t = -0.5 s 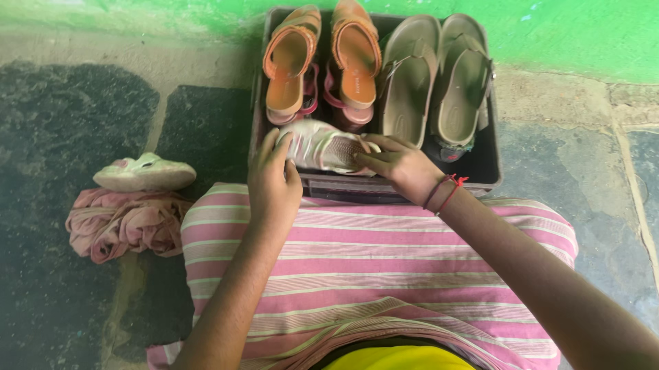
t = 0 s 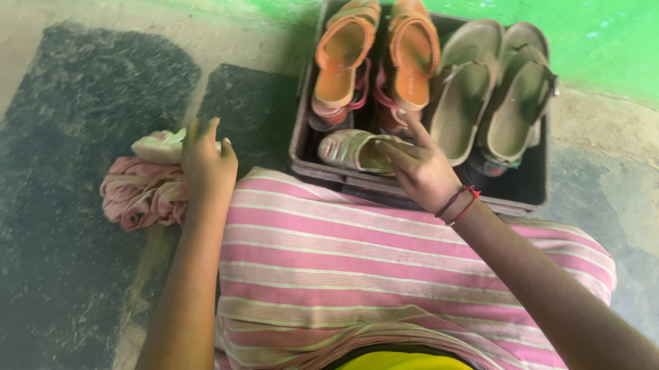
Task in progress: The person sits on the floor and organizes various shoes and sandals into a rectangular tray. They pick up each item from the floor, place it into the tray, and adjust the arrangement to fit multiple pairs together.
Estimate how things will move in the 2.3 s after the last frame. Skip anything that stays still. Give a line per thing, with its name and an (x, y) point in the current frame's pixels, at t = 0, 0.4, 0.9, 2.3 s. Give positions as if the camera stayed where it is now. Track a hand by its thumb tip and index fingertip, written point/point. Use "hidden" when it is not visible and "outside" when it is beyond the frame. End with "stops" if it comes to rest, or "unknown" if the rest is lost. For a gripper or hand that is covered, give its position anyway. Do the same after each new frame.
small white and pink clog: (364, 152) (351, 154) (338, 155) (379, 149)
small white and pink clog: (175, 148) (179, 148) (181, 156) (392, 112)
left hand: (227, 142)/(216, 121) (220, 147)/(182, 128) (210, 154)/(181, 139) (359, 149)/(363, 103)
right hand: (395, 163)/(380, 145) (324, 155)/(307, 141) (313, 159)/(293, 149) (441, 127)/(432, 117)

